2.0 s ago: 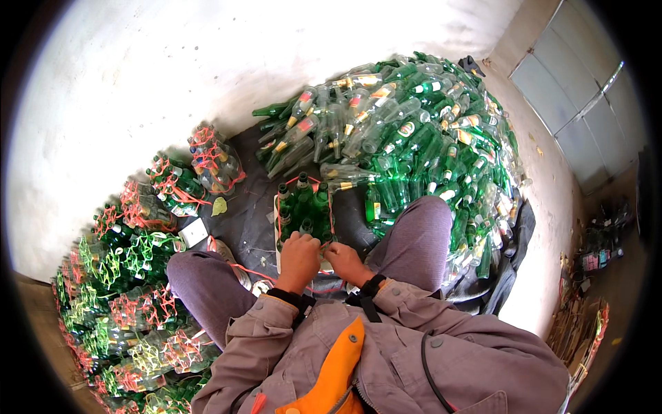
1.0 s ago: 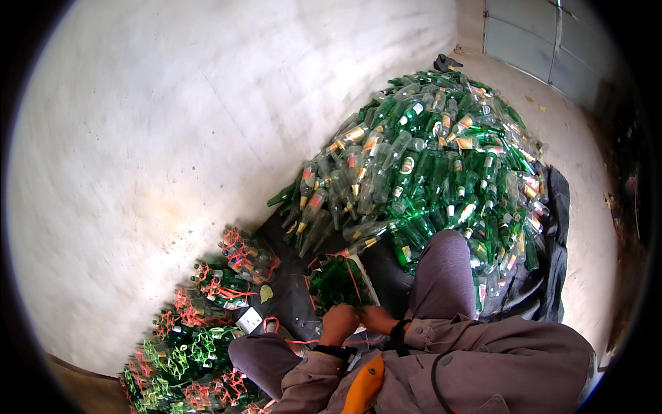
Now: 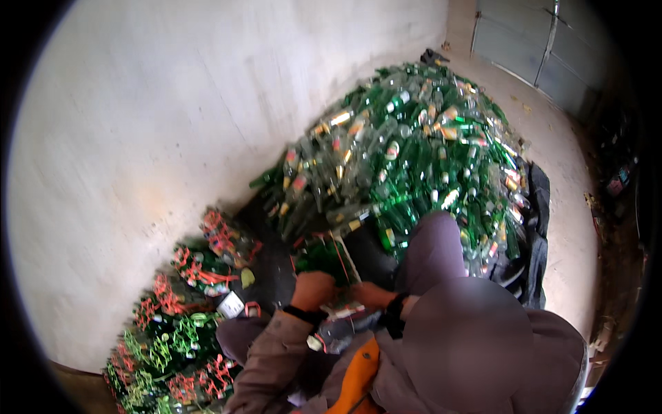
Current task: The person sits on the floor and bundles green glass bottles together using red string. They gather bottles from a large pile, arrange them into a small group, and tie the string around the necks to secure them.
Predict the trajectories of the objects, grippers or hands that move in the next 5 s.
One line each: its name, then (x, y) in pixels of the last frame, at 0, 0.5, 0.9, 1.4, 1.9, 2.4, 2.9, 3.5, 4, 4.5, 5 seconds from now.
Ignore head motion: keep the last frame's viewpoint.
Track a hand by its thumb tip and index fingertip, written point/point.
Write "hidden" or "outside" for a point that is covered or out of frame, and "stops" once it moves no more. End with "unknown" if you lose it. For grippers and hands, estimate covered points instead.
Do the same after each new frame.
red string: (342, 289) (331, 291) (330, 291) (329, 291) (330, 292) (330, 290) (333, 291) (333, 291) (341, 278) (337, 270) (346, 275)
left hand: (335, 291)/(324, 291) (310, 284)/(307, 284) (307, 275)/(304, 277) (316, 269)/(315, 270) (313, 270)/(314, 271) (323, 284)/(323, 274) (326, 283)/(325, 273) (325, 283)/(326, 275) (333, 286)/(336, 276) (341, 290)/(339, 279) (341, 287)/(338, 281)
right hand: (347, 302)/(347, 297) (342, 293)/(345, 298) (341, 299)/(345, 305) (337, 301)/(336, 302) (348, 307)/(346, 310) (341, 291)/(337, 293) (343, 289)/(350, 297) (344, 292)/(353, 298) (345, 284)/(352, 291) (335, 259)/(341, 266) (349, 260)/(353, 263)

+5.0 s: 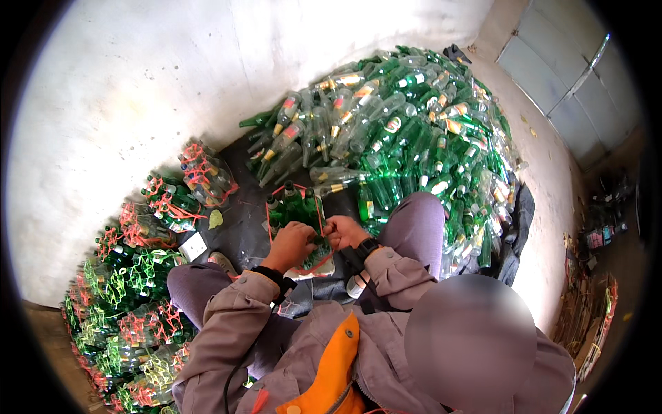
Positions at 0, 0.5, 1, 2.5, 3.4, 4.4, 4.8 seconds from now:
red string: (321, 234) (304, 242) (300, 244) (320, 229) (314, 231) stops
left hand: (313, 246)/(312, 238) (272, 230)/(261, 225) (273, 232)/(269, 234) (318, 245)/(312, 244) (308, 244)/(305, 242) (306, 241)/(298, 240) (298, 237)/(293, 239)
right hand: (327, 220)/(330, 224) (324, 221)/(326, 227) (318, 229)/(322, 234) (322, 240)/(323, 243) (311, 246)/(314, 247) (310, 237)/(319, 239) (326, 223)/(334, 224)

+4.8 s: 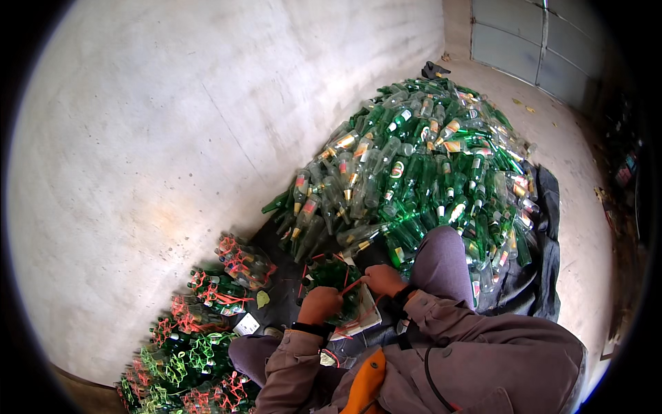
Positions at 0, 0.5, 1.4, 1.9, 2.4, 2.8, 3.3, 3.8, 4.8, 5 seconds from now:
red string: (350, 287) (342, 298) (331, 300) (332, 300) (333, 299) (334, 300) (337, 299) (341, 299) (351, 289) (347, 287)
left hand: (338, 299)/(335, 301) (329, 305)/(329, 301) (314, 296)/(311, 295) (316, 288)/(315, 289) (318, 290)/(317, 289) (318, 292)/(318, 289) (322, 288)/(318, 286) (330, 295)/(326, 292) (342, 295)/(341, 291) (344, 295)/(338, 288)
right hand: (361, 280)/(369, 280) (353, 294)/(360, 294) (343, 300)/(342, 299) (343, 302)/(342, 302) (345, 302)/(342, 301) (348, 300)/(344, 300) (353, 299)/(350, 299) (354, 299)/(353, 299) (359, 284)/(361, 283) (351, 283)/(354, 281)

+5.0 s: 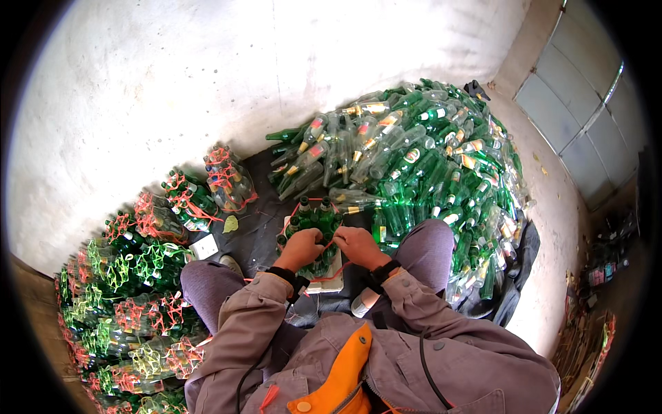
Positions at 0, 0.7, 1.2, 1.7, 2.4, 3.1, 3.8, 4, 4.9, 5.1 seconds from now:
red string: (330, 242) (325, 237) (329, 235) (334, 238) (323, 248) (312, 253) (306, 248) (308, 248) (289, 245) (289, 243)
left hand: (323, 249)/(319, 240) (326, 248)/(321, 239) (327, 248)/(324, 235) (326, 248)/(324, 235) (305, 238)/(301, 227) (296, 268)/(277, 253) (274, 238)/(270, 231) (274, 236)/(272, 233) (325, 250)/(325, 251) (326, 251)/(325, 252)
right hand: (336, 239)/(339, 238) (327, 229)/(330, 229) (332, 231)/(338, 230) (339, 234)/(340, 235) (341, 237)/(349, 225) (336, 237)/(333, 217) (327, 253)/(330, 237) (327, 251)/(331, 236) (329, 247)/(332, 237) (330, 246)/(333, 236)

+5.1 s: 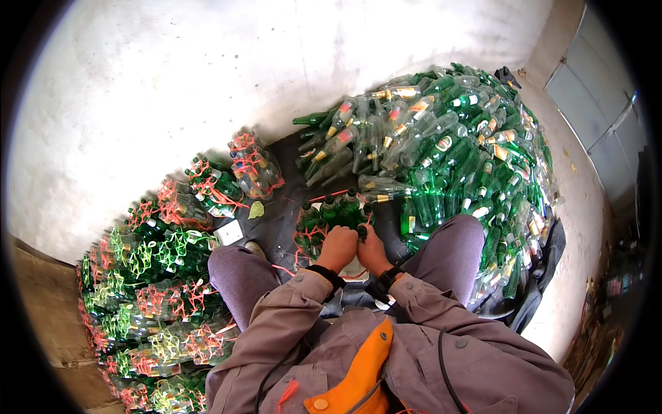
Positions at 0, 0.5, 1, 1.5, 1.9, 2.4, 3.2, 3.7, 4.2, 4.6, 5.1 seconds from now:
red string: (314, 234) (314, 233) (313, 233) (313, 232) (358, 233) (353, 236) (344, 232) stops
left hand: (352, 242)/(351, 243) (350, 240)/(350, 240) (350, 239)/(349, 240) (351, 243)/(349, 243) (344, 235)/(341, 235) (343, 231)/(339, 228) (334, 212)/(330, 211) (337, 206)/(334, 206) (342, 204)/(342, 206) (342, 206)/(342, 208) (334, 208)/(339, 209)
right hand: (356, 238)/(360, 228) (355, 239)/(359, 229) (354, 240)/(357, 231) (355, 239)/(360, 230) (358, 240)/(362, 231) (361, 243)/(364, 247) (353, 245)/(354, 247) (347, 246)/(345, 245) (347, 245)/(344, 244) (347, 248)/(344, 249) (350, 255)/(346, 256)

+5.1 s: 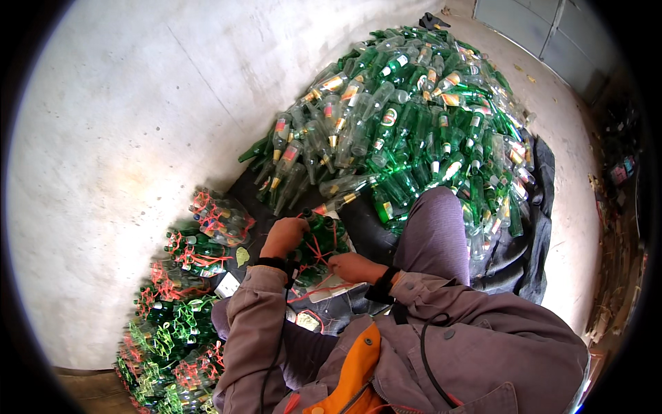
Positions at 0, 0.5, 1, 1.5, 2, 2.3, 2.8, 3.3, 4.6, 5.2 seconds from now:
red string: (318, 254) (318, 254) (319, 254) (322, 253) (323, 254) (324, 253) (326, 253) (334, 249) (331, 230) (329, 234)
left hand: (301, 231)/(306, 230) (309, 254)/(310, 255) (318, 258)/(313, 256) (322, 262)/(313, 257) (322, 264)/(313, 257) (323, 263)/(313, 256) (323, 256)/(313, 250) (327, 253)/(320, 254) (325, 249)/(321, 248) (326, 249)/(323, 248)
right hand: (334, 269)/(332, 271) (326, 255)/(327, 262) (327, 247)/(323, 253) (331, 237)/(336, 250) (331, 240)/(337, 253) (332, 237)/(339, 251) (335, 230)/(342, 242) (344, 217)/(343, 230) (339, 232)/(343, 211) (336, 229)/(338, 226)

